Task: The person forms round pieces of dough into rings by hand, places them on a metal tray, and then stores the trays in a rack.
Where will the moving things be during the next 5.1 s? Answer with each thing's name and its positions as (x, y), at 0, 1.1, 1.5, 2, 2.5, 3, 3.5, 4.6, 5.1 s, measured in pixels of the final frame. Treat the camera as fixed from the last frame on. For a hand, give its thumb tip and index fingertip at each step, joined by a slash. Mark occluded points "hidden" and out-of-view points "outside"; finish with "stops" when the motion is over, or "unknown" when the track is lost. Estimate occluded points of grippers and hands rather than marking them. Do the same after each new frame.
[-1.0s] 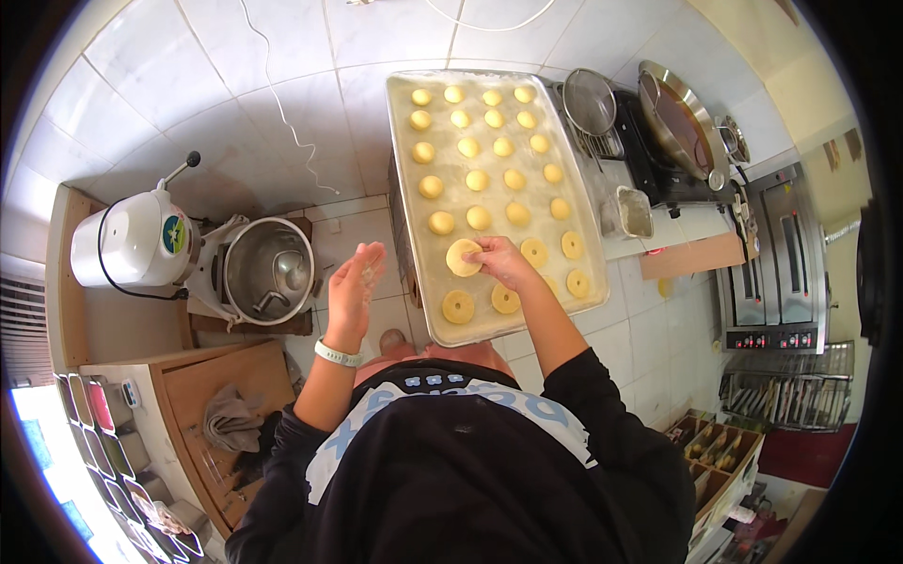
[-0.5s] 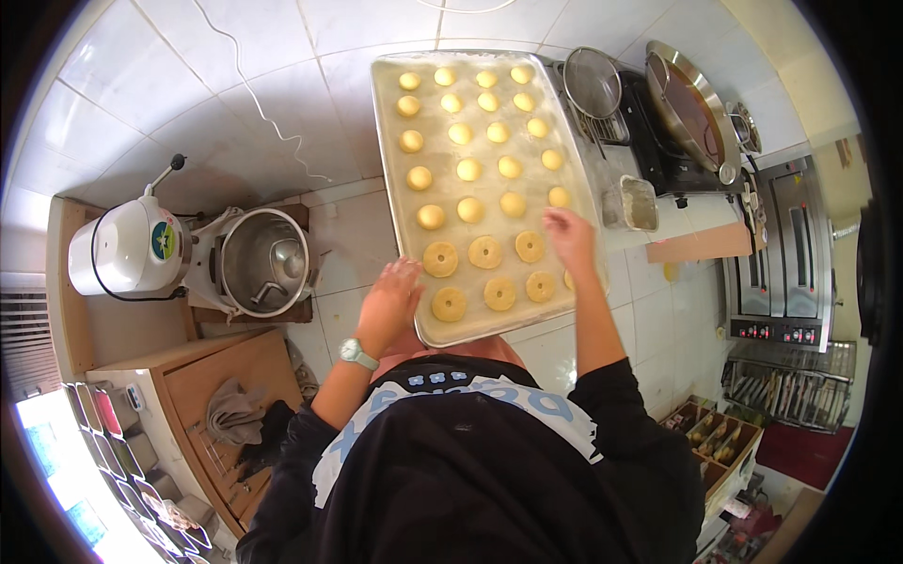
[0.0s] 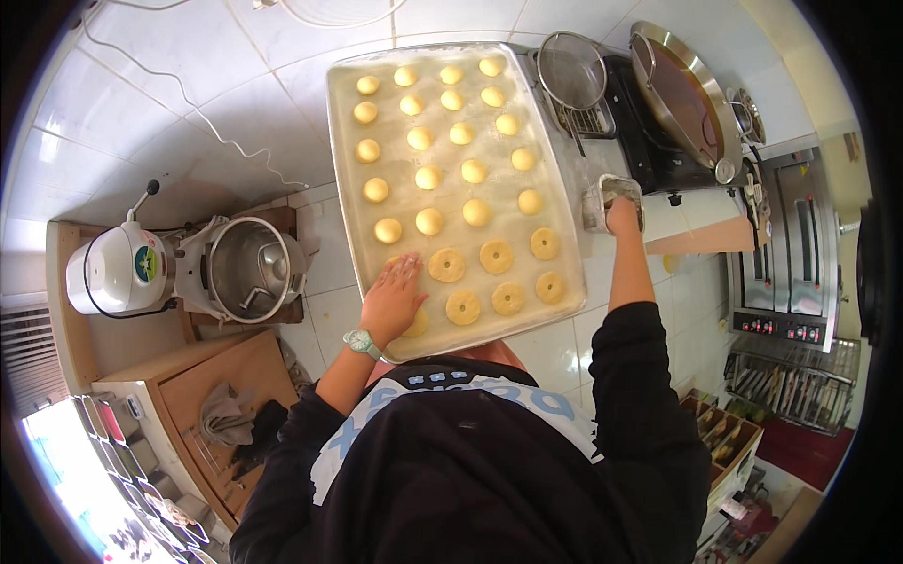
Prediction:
round yellow dough piece: (388, 230) (388, 230) (388, 230) (387, 232) (365, 262) (371, 255) (353, 273) (402, 281) (439, 264)
left hand: (426, 295)/(418, 260) (272, 310)/(310, 284) (279, 314)/(306, 290) (291, 305)/(319, 286) (365, 264)/(379, 262) (369, 256)/(379, 248) (353, 269)/(357, 255) (390, 260)/(400, 260) (422, 242)/(430, 244)
right hand: (610, 205)/(609, 205) (377, 272)/(375, 226) (404, 233)/(391, 214) (404, 238)/(396, 228) (377, 276)/(379, 252) (384, 256)/(378, 235) (369, 275)/(361, 257) (418, 275)/(409, 254) (444, 247)/(434, 231)

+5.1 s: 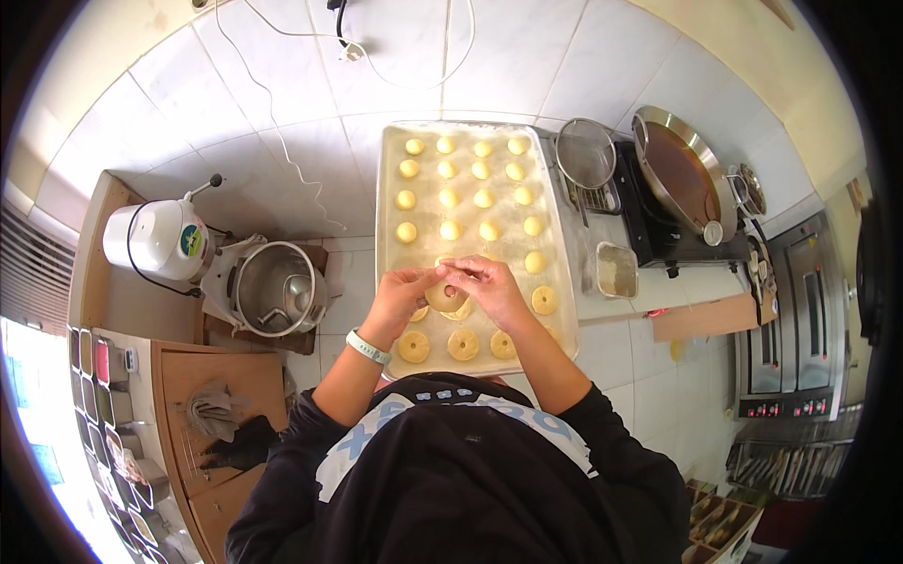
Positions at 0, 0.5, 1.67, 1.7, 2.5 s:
round yellow dough piece: (446, 292) (436, 296) (407, 266) stops
left hand: (434, 269)/(441, 275) (422, 278)/(431, 287) (299, 298)/(311, 298) (302, 298)/(314, 299) (465, 316)/(463, 294)
right hand: (452, 275)/(446, 264) (446, 284)/(442, 264) (544, 235)/(543, 231) (573, 238)/(573, 234) (588, 273)/(588, 267)

